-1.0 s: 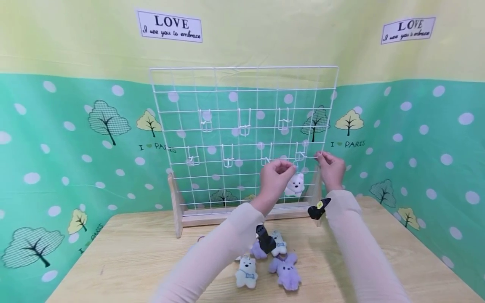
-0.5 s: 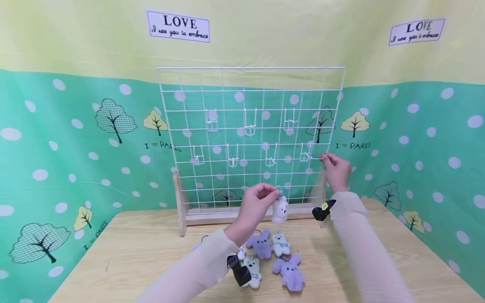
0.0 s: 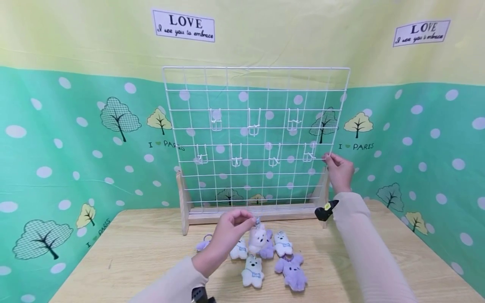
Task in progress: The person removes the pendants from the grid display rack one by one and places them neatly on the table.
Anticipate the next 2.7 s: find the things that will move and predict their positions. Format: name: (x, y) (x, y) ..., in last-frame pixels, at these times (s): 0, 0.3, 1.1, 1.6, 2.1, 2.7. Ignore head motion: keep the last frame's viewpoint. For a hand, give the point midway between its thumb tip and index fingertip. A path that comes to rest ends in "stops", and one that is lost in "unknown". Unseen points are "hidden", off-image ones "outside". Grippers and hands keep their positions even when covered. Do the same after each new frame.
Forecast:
white plush bear pendant: (257, 239) (239, 252) (229, 283) (231, 281) stops
left hand: (252, 221) (233, 237) (224, 267) (227, 261) (228, 261) (226, 257)

